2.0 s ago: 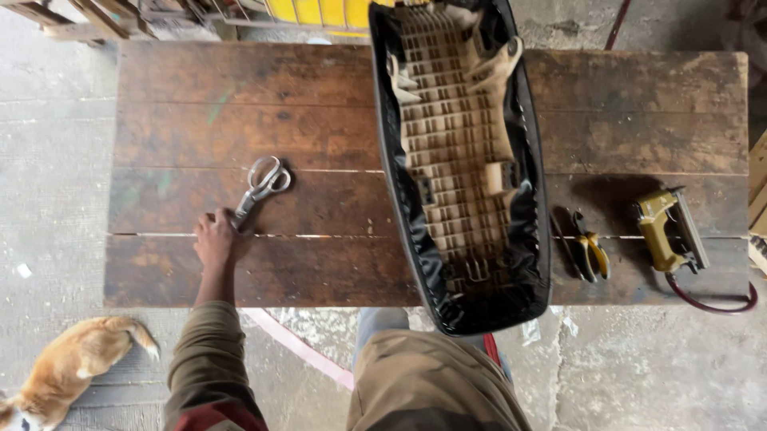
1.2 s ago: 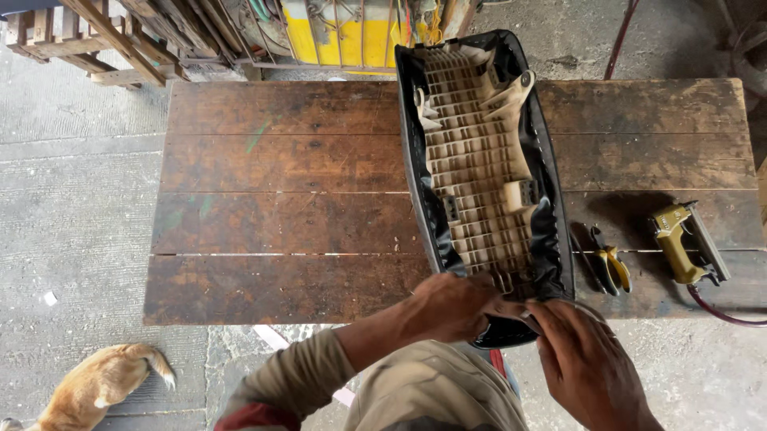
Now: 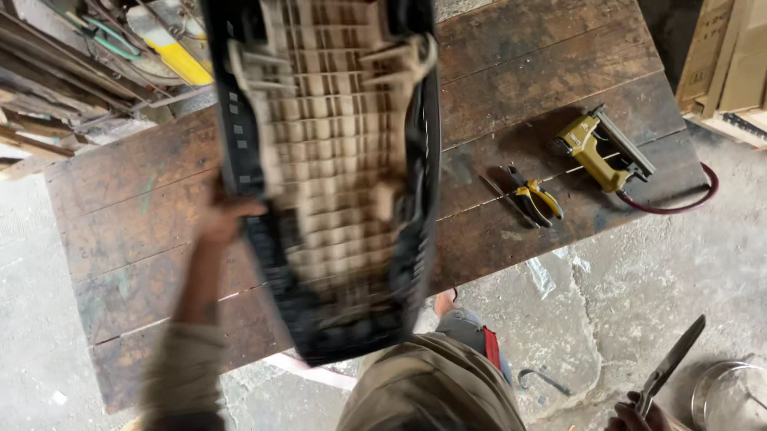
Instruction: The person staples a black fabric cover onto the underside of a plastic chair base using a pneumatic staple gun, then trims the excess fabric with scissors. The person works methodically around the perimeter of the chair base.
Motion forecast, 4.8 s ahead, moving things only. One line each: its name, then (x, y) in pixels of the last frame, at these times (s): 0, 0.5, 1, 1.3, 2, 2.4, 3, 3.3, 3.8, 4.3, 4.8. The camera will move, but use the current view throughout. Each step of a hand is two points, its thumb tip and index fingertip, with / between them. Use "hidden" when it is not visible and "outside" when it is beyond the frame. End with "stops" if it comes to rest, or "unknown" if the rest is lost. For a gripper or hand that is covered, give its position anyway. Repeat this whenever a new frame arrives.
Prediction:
large metal scissors: (653, 385) (619, 420) (624, 372) (576, 355) (486, 325) (468, 307) (468, 305) (469, 300) (458, 266) (428, 221) (406, 201)
plastic seat base with black cover: (330, 150) (275, 237) (334, 227) (320, 221) (326, 226) stops
left hand: (263, 207)/(249, 143) (294, 218)/(361, 191) (373, 177)/(386, 175) (371, 200)/(379, 187) (433, 263)/(428, 279) (430, 264)/(430, 275) (429, 271)/(426, 283) (435, 273)/(430, 282) (448, 275)/(442, 279) (459, 285)/(454, 289) (462, 292)/(459, 297)
right hand: (612, 383)/(618, 376) (583, 415)/(594, 409) (550, 370)/(563, 354) (548, 377)/(555, 348) (500, 359)/(486, 344) (475, 323)/(457, 313) (469, 332)/(470, 326) (469, 320)/(474, 321) (458, 278)/(475, 287) (442, 233)/(457, 250) (409, 212)/(426, 222)

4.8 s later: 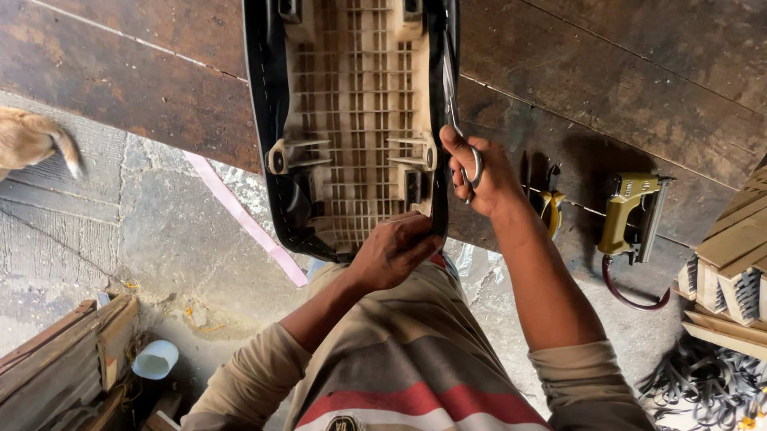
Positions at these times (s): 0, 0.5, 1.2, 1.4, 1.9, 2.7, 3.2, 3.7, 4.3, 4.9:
large metal scissors: (454, 117) (464, 74) outside outside outside outside outside outside (505, 214) (531, 253)
left hand: (438, 242)/(428, 243) (449, 257)/(435, 256) (400, 285)/(386, 291) (390, 292)/(383, 297) (380, 298)/(376, 307) (338, 284)/(335, 297) (345, 279)/(336, 292) (211, 226)/(198, 213) (382, 234)/(387, 210) (422, 238)/(423, 222)
right hand: (450, 131)/(450, 153) (457, 86)/(464, 114) outside/(472, 7) outside outside outside outside (503, 50)/(518, 33) (477, 242)/(488, 228) (525, 307)/(554, 247)

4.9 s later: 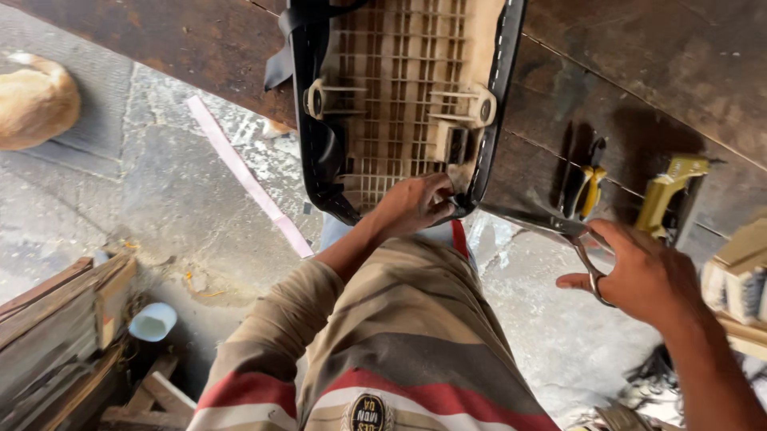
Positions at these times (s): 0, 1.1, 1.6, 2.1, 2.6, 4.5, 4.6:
large metal scissors: (568, 230) (399, 241) (402, 236) (408, 228) (416, 231) (466, 322) (469, 316)
plastic seat base with black cover: (405, 66) (405, 66) (405, 66) (405, 66) (405, 66) outside outside
left hand: (451, 208)/(453, 191) (431, 171)/(421, 176) (432, 168)/(419, 165) (426, 170)/(415, 170) (429, 181)/(420, 180) outside outside
right hand: (557, 286)/(592, 226) (377, 280)/(382, 248) (388, 261)/(385, 228) (376, 256)/(390, 235) (399, 254)/(399, 238) (429, 314)/(447, 317) (431, 309)/(449, 312)

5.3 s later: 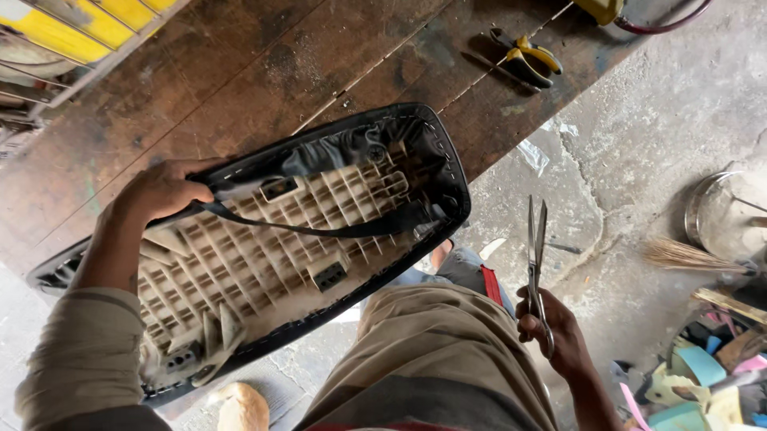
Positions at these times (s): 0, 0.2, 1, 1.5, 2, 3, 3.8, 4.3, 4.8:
large metal scissors: (535, 273) (540, 273) (540, 276) (520, 257) (502, 222) (421, 248) (488, 283) (459, 285) (442, 275)
left hand: (208, 201)/(222, 165) (321, 203)/(307, 139) (385, 222)/(406, 215) (409, 237)/(402, 234) (411, 240)/(412, 236) (394, 203)/(394, 206) (442, 210)/(448, 213) (453, 208)/(458, 209) (446, 219)/(459, 217)
right hand: (526, 317)/(521, 298) (528, 313)/(520, 294) (530, 311)/(527, 291) (539, 313)/(540, 253) (540, 268)/(522, 212) (469, 277)/(457, 235) (511, 289)/(478, 314) (482, 290)/(445, 317) (447, 278)/(421, 300)

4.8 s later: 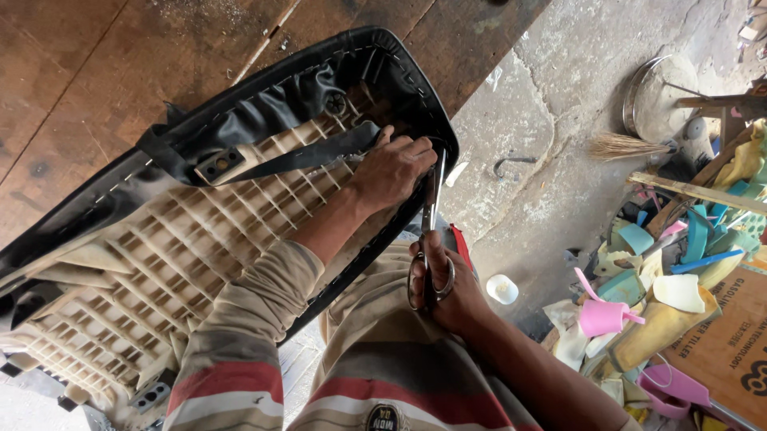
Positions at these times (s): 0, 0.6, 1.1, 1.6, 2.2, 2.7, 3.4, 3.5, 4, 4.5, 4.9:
large metal scissors: (430, 227) (448, 231) (458, 216) (461, 183) (451, 156) (436, 131) (442, 115) (446, 109) (448, 76) (479, 22) outside
plastic seat base with black cover: (216, 233) (216, 233) (216, 233) (216, 233) (216, 233) (216, 233) (216, 233) (216, 233) (216, 233) (216, 233) (200, 246)
left hand: (418, 161)/(432, 157) (421, 163)/(430, 162) (431, 184)/(436, 174) (432, 183)/(434, 178) (417, 174)/(412, 175) (412, 192)/(409, 198) (370, 224)/(376, 223) (359, 225)/(368, 227) (371, 219)/(380, 223) (312, 324)/(296, 319) (253, 316)/(236, 297)
right hand: (438, 233)/(410, 256) (467, 232)/(437, 264) (468, 227)/(457, 258) (474, 189)/(464, 221) (468, 173)/(471, 196) (440, 146)/(457, 162) (453, 135)/(466, 144) (455, 129)/(471, 138) (467, 108)/(474, 104) (490, 66)/(479, 50) (347, 51)/(351, 2)

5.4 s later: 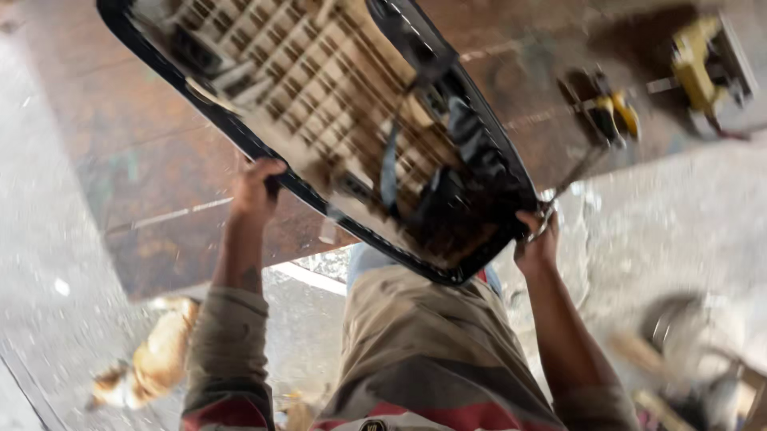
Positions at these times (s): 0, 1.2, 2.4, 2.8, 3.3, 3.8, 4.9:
large metal scissors: (561, 192) (573, 318) (530, 318) (500, 286) (488, 283) (505, 281) (531, 275)
plastic seat base with black cover: (336, 108) (416, 110) stops
left hand: (278, 164)/(267, 136) (478, 222)/(482, 212) (497, 213)/(488, 209) (496, 216)/(490, 209) (499, 218)/(494, 211) (495, 222)/(496, 201) (495, 217)/(498, 215)
right hand: (519, 212)/(533, 194) (542, 330)/(553, 323) (529, 341)/(514, 330) (511, 307)/(473, 310) (483, 293)/(465, 309) (497, 297)/(488, 312) (539, 301)/(529, 314)

